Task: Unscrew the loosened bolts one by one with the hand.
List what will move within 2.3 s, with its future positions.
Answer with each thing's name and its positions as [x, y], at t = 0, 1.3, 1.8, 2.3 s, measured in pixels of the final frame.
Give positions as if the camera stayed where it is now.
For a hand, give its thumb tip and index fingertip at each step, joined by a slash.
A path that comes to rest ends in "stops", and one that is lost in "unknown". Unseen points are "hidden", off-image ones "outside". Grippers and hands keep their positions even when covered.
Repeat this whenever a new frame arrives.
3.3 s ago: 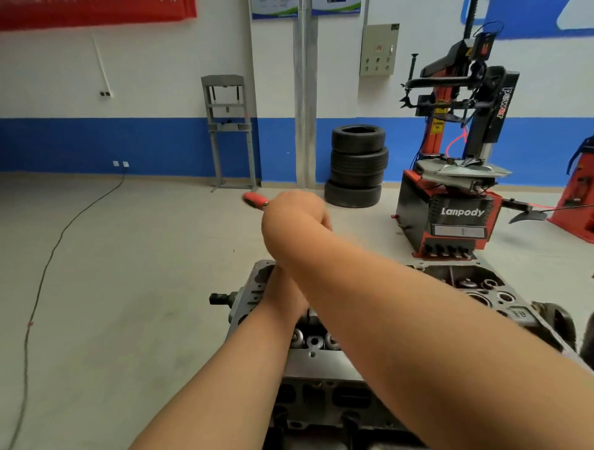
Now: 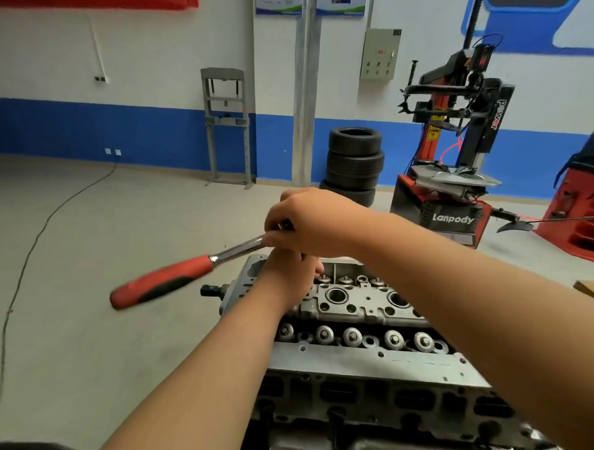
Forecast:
red-handled ratchet wrench with socket extension: [213, 261] hidden [220, 266] [229, 214]

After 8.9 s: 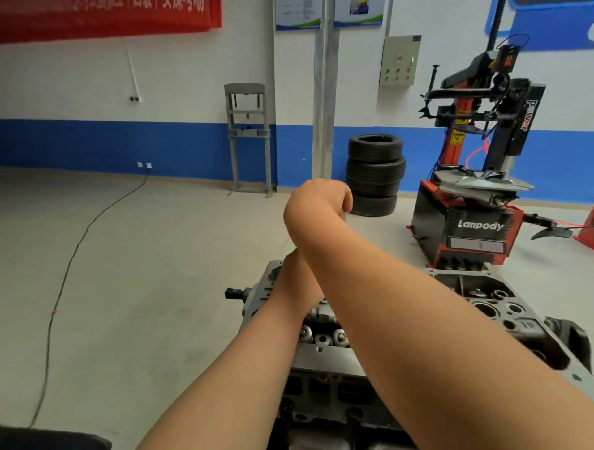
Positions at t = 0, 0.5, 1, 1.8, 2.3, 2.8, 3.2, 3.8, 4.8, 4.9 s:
red-handled ratchet wrench with socket extension: [250, 260] [261, 282] [244, 225] [260, 213] [238, 232] [250, 280] [279, 199] [236, 245] [294, 198] [290, 199]
left hand: [314, 254]/[310, 258] [327, 257]/[334, 249] [319, 260]/[316, 254] [314, 262]/[320, 265] [327, 258]/[325, 269] [335, 251]/[341, 269] [316, 260]/[313, 260] [338, 255]/[336, 276] [321, 263]/[313, 272] [322, 260]/[318, 271]
right hand: [313, 219]/[313, 220] [293, 259]/[295, 244] [282, 220]/[303, 229] [289, 215]/[295, 221] [273, 229]/[298, 226] [276, 257]/[286, 253] [296, 213]/[304, 210] [270, 237]/[309, 238] [312, 213]/[312, 211] [312, 213]/[307, 210]

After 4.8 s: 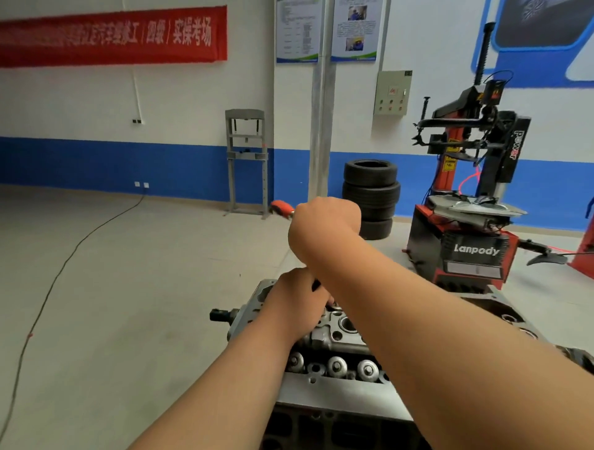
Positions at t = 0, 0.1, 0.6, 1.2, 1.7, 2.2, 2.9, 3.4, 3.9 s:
red-handled ratchet wrench with socket extension: [289, 212] [284, 213] [237, 279] [223, 266] [274, 211] [240, 290] [239, 232] [230, 242] [241, 235]
left hand: [316, 282]/[307, 292] [317, 279]/[312, 290] [328, 284]/[318, 276] [303, 287]/[311, 290] [313, 285]/[310, 298] [325, 283]/[330, 295] [328, 279]/[316, 292] [329, 283]/[331, 298] [332, 281]/[326, 298]
right hand: [307, 229]/[308, 227] [307, 229]/[302, 226] [280, 260]/[281, 258] [273, 250]/[287, 254] [306, 234]/[310, 232] [279, 267]/[290, 262] [287, 230]/[301, 239] [278, 237]/[299, 241] [278, 234]/[289, 239]

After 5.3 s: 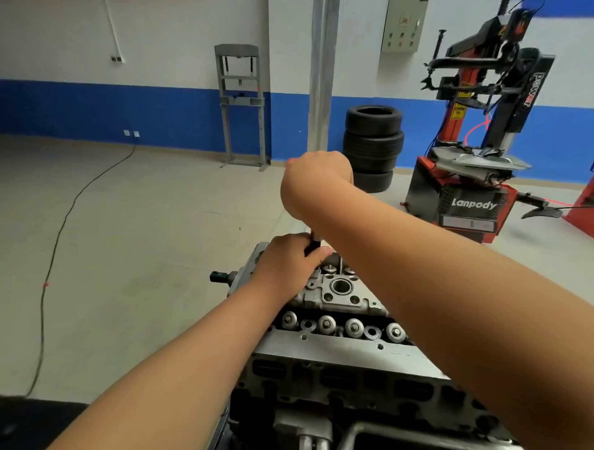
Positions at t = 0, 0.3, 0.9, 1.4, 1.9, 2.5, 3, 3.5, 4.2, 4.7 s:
red-handled ratchet wrench with socket extension: [291, 162] [238, 195] [312, 244] [221, 245] [270, 179] [273, 174] [239, 270] [279, 175] [288, 168] [262, 272]
left hand: [321, 246]/[304, 264] [324, 246]/[322, 250] [320, 248]/[306, 269] [324, 248]/[319, 259] [327, 247]/[324, 255] [323, 248]/[308, 267] [321, 247]/[321, 254] [327, 247]/[321, 254] [329, 245]/[313, 260] [326, 250]/[318, 253]
right hand: [312, 195]/[309, 193] [284, 202]/[291, 201] [308, 194]/[306, 192] [279, 219]/[290, 217] [297, 193]/[297, 197] [300, 190]/[297, 193] [282, 234]/[278, 235] [301, 195]/[296, 199] [303, 193]/[295, 188] [294, 235]/[287, 234]

